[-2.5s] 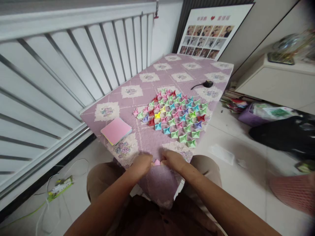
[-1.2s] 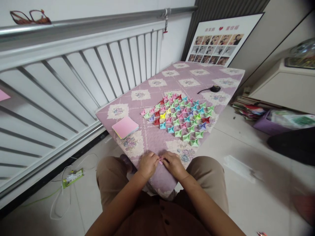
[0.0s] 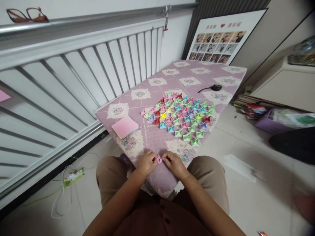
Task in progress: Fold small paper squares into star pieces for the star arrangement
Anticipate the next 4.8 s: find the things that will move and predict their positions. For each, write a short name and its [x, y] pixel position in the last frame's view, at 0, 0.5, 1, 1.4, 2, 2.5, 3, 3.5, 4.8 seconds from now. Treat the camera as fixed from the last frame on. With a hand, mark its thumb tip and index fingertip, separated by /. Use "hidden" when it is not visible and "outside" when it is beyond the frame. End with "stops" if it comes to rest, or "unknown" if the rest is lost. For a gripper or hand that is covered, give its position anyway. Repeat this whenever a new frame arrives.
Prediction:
right hand: [163, 158]/[163, 160] [163, 159]/[163, 161] [163, 157]/[163, 159] [163, 158]/[163, 160] [166, 156]/[165, 159] [164, 158]/[163, 154] [159, 156]/[159, 156] [159, 155]/[158, 157] [171, 148]/[169, 150]

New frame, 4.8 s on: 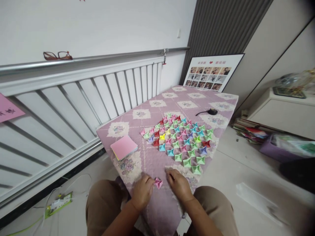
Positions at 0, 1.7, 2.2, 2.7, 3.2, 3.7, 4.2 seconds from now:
pink origami star: [158, 183] [155, 124] stops
left hand: [151, 185]/[155, 184] [152, 123]/[153, 123] [153, 124]/[154, 123] [136, 135]/[137, 134] [129, 153]/[129, 147] [128, 150]/[128, 148] [130, 152]/[129, 148]

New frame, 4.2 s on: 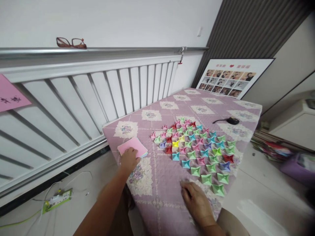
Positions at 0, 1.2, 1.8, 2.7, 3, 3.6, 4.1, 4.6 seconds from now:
pink paper square: [133, 147] [132, 149] [130, 144] [130, 144] [129, 144] [127, 142] stops
left hand: [139, 157]/[137, 152] [131, 148]/[129, 152] [136, 153]/[134, 151] [138, 156]/[134, 152] [137, 156]/[134, 151] [132, 150]/[132, 152] [130, 149]/[131, 152] [129, 147]/[130, 150]
right hand: [183, 188]/[182, 188] [153, 157]/[152, 159] [146, 149]/[146, 150] [144, 148]/[145, 152] [144, 149]/[145, 152] [144, 149]/[144, 152] [141, 148]/[144, 151] [144, 147]/[145, 152]

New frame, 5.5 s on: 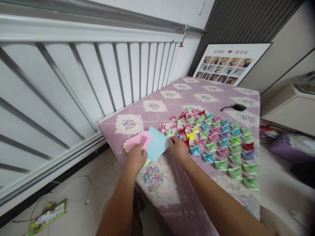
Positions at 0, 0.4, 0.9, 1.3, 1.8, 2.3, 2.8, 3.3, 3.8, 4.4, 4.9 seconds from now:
pink paper square: [138, 140] [141, 141] [139, 145] [154, 144] stops
light blue paper square: [157, 144] [181, 144] [165, 144] [147, 145] [131, 144] [132, 144] [136, 143] [136, 143] [138, 147] stops
light blue paper square: hidden [157, 151] [157, 151] [157, 151] [157, 151] [156, 137] [159, 139] [174, 146] [194, 185] [211, 207] [224, 232]
left hand: [142, 149]/[143, 152] [147, 153]/[147, 154] [145, 150]/[144, 148] [149, 151]/[145, 141] [151, 161]/[148, 144] [155, 161]/[154, 144] [155, 161]/[156, 147] [154, 161]/[155, 149] [170, 173]/[169, 155] [203, 230]/[209, 222] outside/[211, 235]
right hand: [170, 140]/[167, 141] [199, 145]/[198, 148] [183, 145]/[183, 149] [165, 145]/[164, 148] [161, 145]/[161, 147] [160, 145]/[164, 150] [166, 143]/[166, 146] [192, 150]/[191, 151] [214, 191]/[212, 185] [244, 229]/[233, 209] outside

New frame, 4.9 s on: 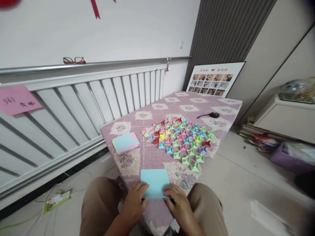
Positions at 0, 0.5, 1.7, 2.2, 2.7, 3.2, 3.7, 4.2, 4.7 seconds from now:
left hand: [143, 198]/[150, 188] [140, 198]/[146, 196] [141, 184]/[138, 191] [142, 182]/[137, 190] [142, 181]/[138, 186] [142, 181]/[138, 185] [142, 182]/[138, 185] [144, 184]/[148, 178] [148, 190]/[155, 190]
right hand: [167, 196]/[164, 196] [170, 199]/[166, 188] [165, 182]/[168, 175] [164, 180]/[168, 176] [163, 179]/[167, 177] [163, 179]/[167, 177] [164, 180]/[167, 178] [164, 181]/[166, 178] [167, 179]/[168, 177]

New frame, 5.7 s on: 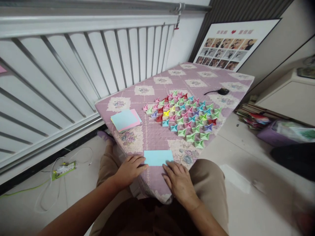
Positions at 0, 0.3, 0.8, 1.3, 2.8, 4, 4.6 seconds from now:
light blue paper square: [158, 157] [159, 158] [158, 157] [159, 157] [152, 163] [158, 161] [157, 160]
left hand: [141, 170]/[148, 166] [140, 170]/[146, 167] [141, 170]/[146, 167] [145, 167]/[147, 164] [148, 175]/[150, 171] [150, 167]/[150, 170] [151, 163]/[148, 168]
right hand: [165, 174]/[163, 165] [175, 172]/[173, 165] [161, 169]/[158, 162] [155, 168]/[152, 162] [159, 169]/[155, 166] [164, 169]/[164, 170] [164, 162]/[167, 169]

